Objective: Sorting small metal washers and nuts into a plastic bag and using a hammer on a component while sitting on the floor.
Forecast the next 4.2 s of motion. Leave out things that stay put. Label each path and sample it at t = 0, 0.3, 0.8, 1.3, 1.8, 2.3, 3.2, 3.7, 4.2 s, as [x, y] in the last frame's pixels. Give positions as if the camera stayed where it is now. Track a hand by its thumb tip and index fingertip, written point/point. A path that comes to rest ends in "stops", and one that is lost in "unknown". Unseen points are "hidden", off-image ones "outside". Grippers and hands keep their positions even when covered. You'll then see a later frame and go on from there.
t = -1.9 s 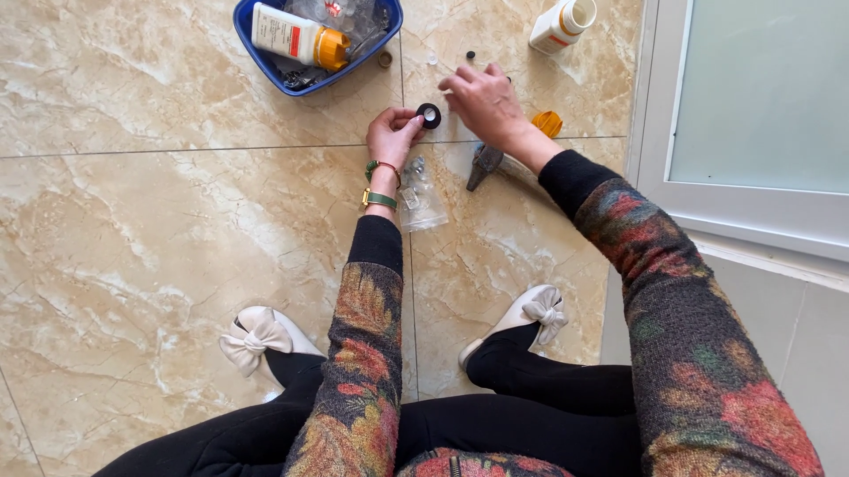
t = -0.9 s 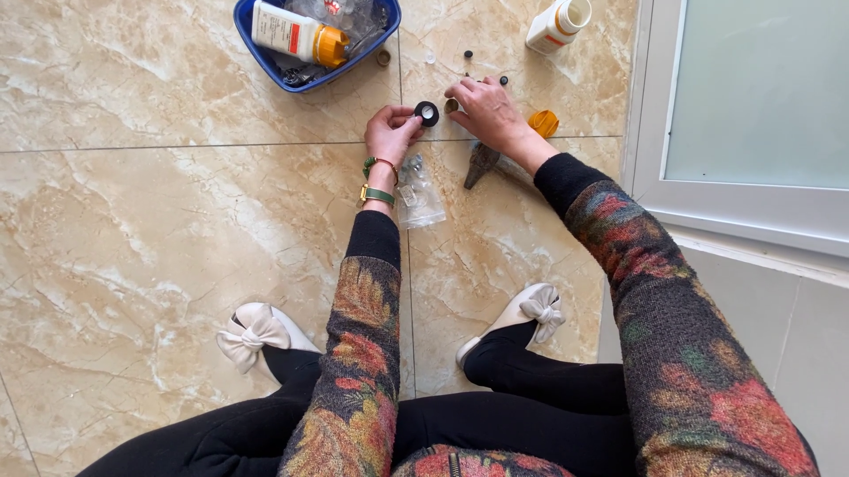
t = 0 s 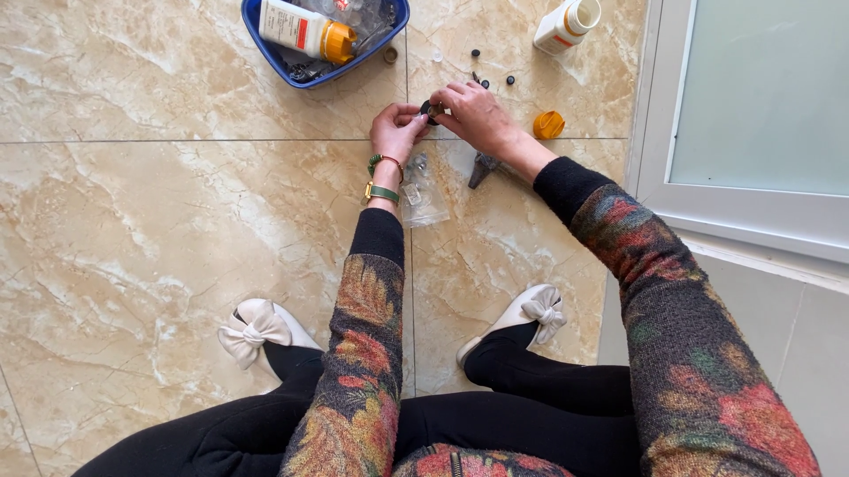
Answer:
brass plunger die: [436, 107] [437, 109] [448, 92] [439, 94] [440, 101] [435, 108] hidden hidden hidden
left hand: [424, 118]/[419, 111] [423, 118]/[421, 112] [424, 119]/[421, 113] [424, 119]/[420, 112] [424, 119]/[420, 112] [424, 118]/[419, 112] [427, 126]/[425, 101] stops
right hand: [436, 115]/[436, 103] [437, 116]/[436, 104] [449, 99]/[447, 87] [440, 101]/[437, 89] [439, 107]/[437, 98] stops

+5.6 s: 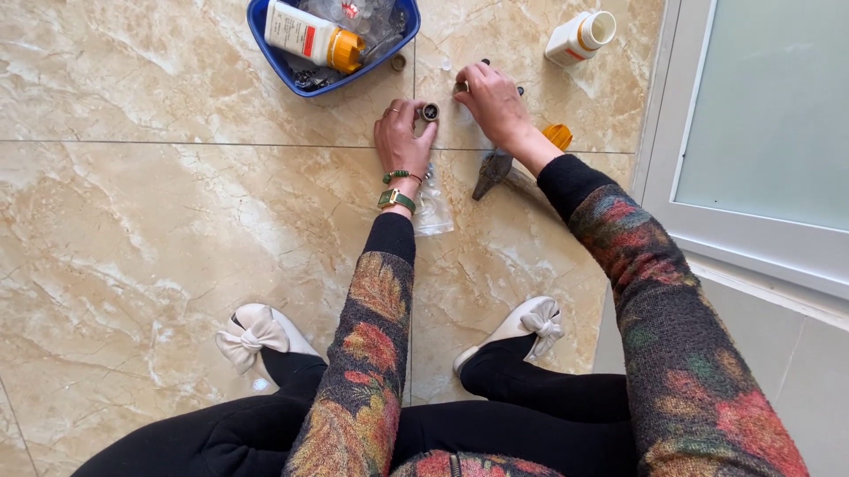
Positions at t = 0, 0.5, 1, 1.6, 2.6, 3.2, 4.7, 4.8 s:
brass base die: [397, 62] [407, 72] [417, 116] [417, 116] [416, 115] [421, 117] hidden hidden
small white button back: [446, 65] [446, 65] [446, 65] [446, 65] [446, 65] [446, 65] [439, 100] [440, 101]
left hand: [432, 122]/[426, 106] [433, 123]/[427, 108] [429, 121]/[425, 101] [432, 118]/[425, 99] [429, 120]/[423, 103] [436, 119]/[428, 104] [431, 104]/[431, 97] [432, 105]/[432, 95]
right hand: [458, 94]/[462, 78] [410, 78]/[406, 67] [434, 117]/[426, 104] [432, 113]/[426, 105] [432, 106]/[439, 106] [462, 66]/[458, 61] [447, 103]/[443, 95] [449, 100]/[445, 92]

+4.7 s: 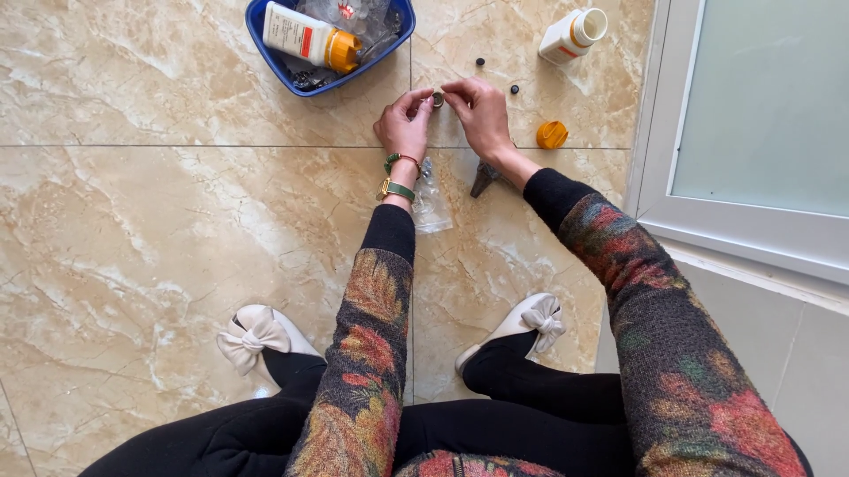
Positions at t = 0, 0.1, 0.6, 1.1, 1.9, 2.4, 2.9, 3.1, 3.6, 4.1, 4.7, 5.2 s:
brass plunger die: hidden hidden [454, 87] [433, 100] [429, 97] [428, 101] [430, 106] [429, 105] [427, 103] [424, 101] [443, 91] [469, 102]
hollow brass die sleeve: [436, 99] [437, 99] [433, 101] [427, 104] [422, 103] [420, 107] [423, 111] [419, 111] [416, 113] [418, 107] [431, 109] [431, 104]
hammer: [503, 178] [503, 178] [503, 178] [503, 178] [506, 174] [489, 107] [475, 93] [450, 104] [455, 105] [472, 198] [479, 192] [479, 192]
thin metal punch rod: [489, 116] [489, 116] [489, 116] [489, 116] [489, 116] [489, 116] [489, 116] [489, 116] [489, 116] [489, 116] [489, 116] [485, 96]
left hand: [430, 100]/[430, 93] [431, 102]/[431, 91] [435, 112]/[433, 86] [433, 111]/[430, 86] [437, 108]/[429, 84] [439, 109]/[428, 86] [439, 113]/[427, 93] [438, 110]/[428, 91] [438, 114]/[427, 93] [439, 114]/[428, 88] [437, 122]/[431, 100] [427, 99]/[434, 100]
right hand: [446, 99]/[442, 91] [448, 96]/[444, 87] [452, 95]/[451, 79] [434, 108]/[435, 97] [499, 183]/[508, 164] [455, 124]/[480, 125] [449, 97]/[468, 90] [443, 118]/[458, 106] [445, 121]/[458, 108] [459, 204]/[469, 178] [438, 101]/[442, 85] [477, 118]/[491, 87]

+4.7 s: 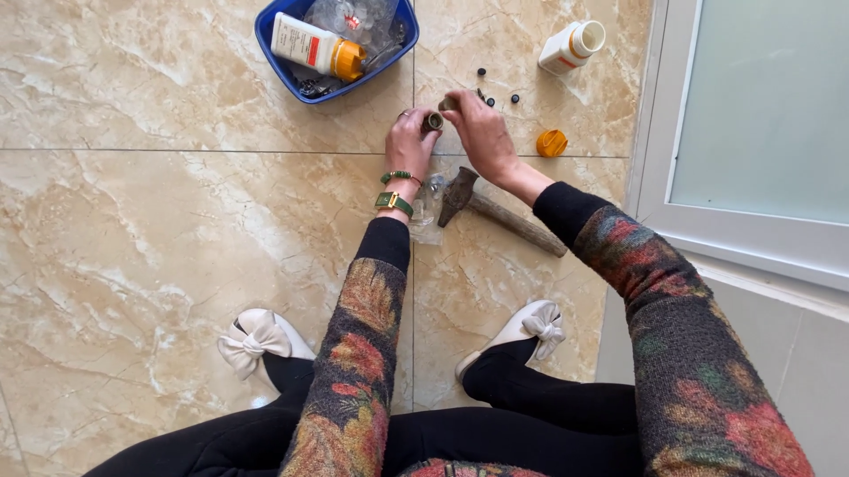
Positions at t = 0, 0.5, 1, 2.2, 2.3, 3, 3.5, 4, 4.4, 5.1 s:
black fabric-covered large button: hidden hidden hidden [420, 100] [420, 100] [461, 90] [469, 98] stops
brass plunger die: [447, 105] [472, 116] [472, 116] [472, 116] [472, 116] [472, 116] [442, 125] [441, 127] [431, 131] [597, 12]
hollow brass die sleeve: [434, 121] [435, 116] [435, 113] [435, 129] [438, 129] [434, 128] [431, 127] [431, 129] [424, 133] [590, 16]
thin metal punch rod: [482, 97] [489, 111] [466, 128] [483, 153] stops
left hand: [440, 133]/[434, 111] [431, 111]/[437, 111] [422, 108]/[432, 107] [443, 128]/[423, 105] [418, 118]/[408, 99] [435, 94]/[440, 77] [436, 139]/[435, 117] [438, 139]/[436, 120] [437, 138]/[436, 120] [469, 118]/[461, 86]
right hand: [441, 114]/[446, 98] [480, 129]/[494, 99] [479, 137]/[472, 128] [487, 150]/[487, 133] [484, 128]/[483, 111] [478, 116]/[469, 95] [441, 131]/[442, 112] [429, 139]/[437, 122] [431, 120]/[436, 113] [570, 10]/outside

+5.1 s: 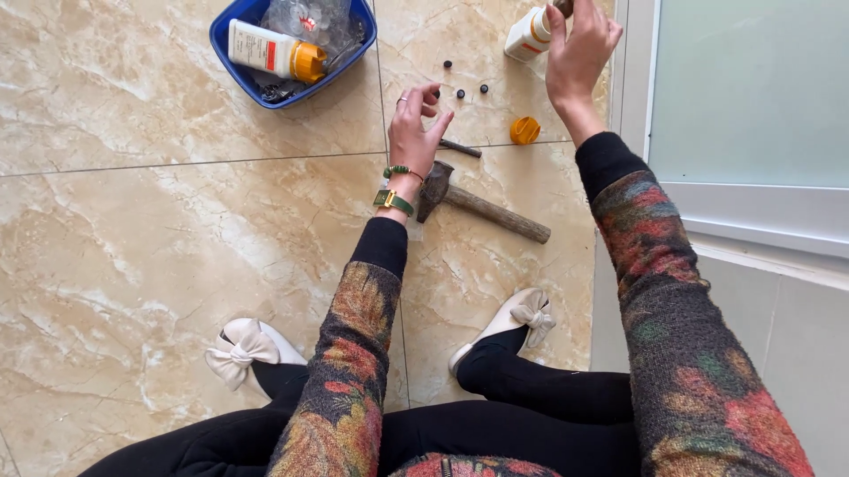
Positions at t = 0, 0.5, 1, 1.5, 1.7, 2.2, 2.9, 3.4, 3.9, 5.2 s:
thin metal punch rod: [458, 147] [458, 147] [458, 147] [458, 147] [458, 147] [458, 147] [458, 147] [458, 147] [456, 149] [388, 25]
white plastic bottle: [529, 34] [539, 38] [412, 115] [405, 118] [389, 124] [378, 112] [361, 71] [333, 27] [324, 20] [324, 20]
orange bottle cap: [524, 130] [524, 130] [482, 115] [431, 96] [419, 108] [412, 99] [407, 66] [371, 43] [362, 32] [362, 32]
blue plastic tub: [293, 46] [293, 46] [293, 46] [293, 46] [293, 46] [293, 46] [293, 46] [328, 50] [325, 52] [321, 44]
left hand: [449, 116]/[439, 85] [436, 115]/[432, 101] [388, 99]/[401, 90] [383, 95]/[405, 95] [376, 97]/[405, 115] [364, 89]/[383, 91] [375, 77]/[331, 32] [321, 84]/[287, 67] [308, 100]/[270, 77] [348, 127]/[326, 122]
right hand: [541, 4]/outside [536, 36]/outside [488, 105]/[498, 73] [429, 118]/[425, 70] [426, 129]/[410, 92] [416, 122]/[413, 84] [413, 45]/[401, 60] [374, 41]/[374, 24] [464, 153]/[460, 141] [449, 123]/[442, 110]

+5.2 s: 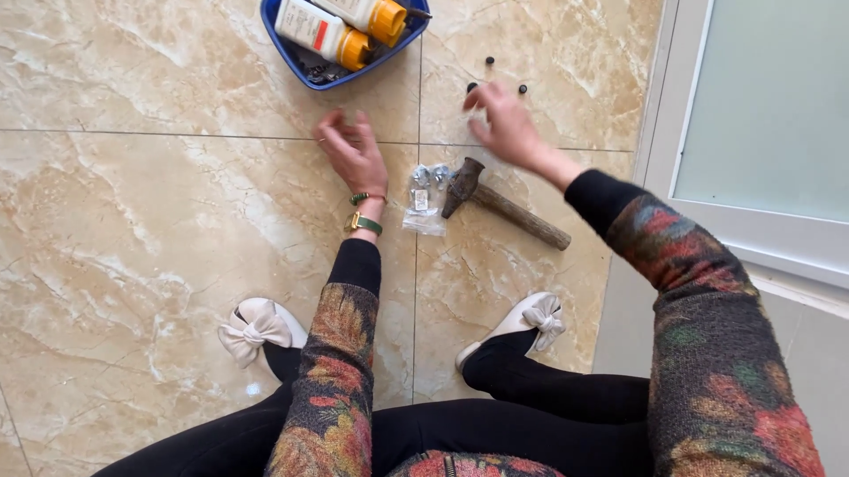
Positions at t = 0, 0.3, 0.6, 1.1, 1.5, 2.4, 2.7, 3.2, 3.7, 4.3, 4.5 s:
black fabric-covered large button: [472, 87] [472, 87] [472, 87] [472, 87] [472, 87] [472, 87] [472, 87] [448, 111] [428, 132] stops
small clear bag of metal parts: [426, 199] [425, 191] [424, 141] [423, 93] [329, 71] [329, 72] [329, 69] [373, 64] stops
blue plastic tub: [344, 33] [344, 33] [344, 33] [344, 33] [344, 33] [344, 33] [359, 32] [414, 34] stops
small black button: [490, 60] [490, 60] [490, 60] [490, 60] [490, 60] hidden hidden [480, 76] stops
small black button: [506, 103] [506, 103] [506, 103] [506, 103] [506, 103] [506, 103] [506, 103] [506, 103] [506, 103] [471, 112] hidden
small black button: [523, 89] [523, 89] [523, 89] [523, 89] [523, 89] [523, 89] [502, 100] [477, 114] [475, 115] hidden hidden
left hand: [368, 116]/[346, 109] [424, 169]/[418, 157] [400, 143]/[406, 115] [415, 138]/[418, 89] [325, 71]/[319, 71] [323, 76]/[318, 61] [326, 80]/[321, 48] [363, 104]/[352, 88] [416, 106]/[435, 101] stops
right hand: [473, 119]/[467, 105] [435, 225]/[423, 202] [440, 150]/[440, 147] [441, 103]/[436, 104] [355, 59]/[361, 59] [445, 54]/[446, 34] [486, 66]/[512, 60] [483, 98]/[478, 95] [478, 87]/[478, 72] [462, 106]/[453, 96] [445, 123]/[436, 110]

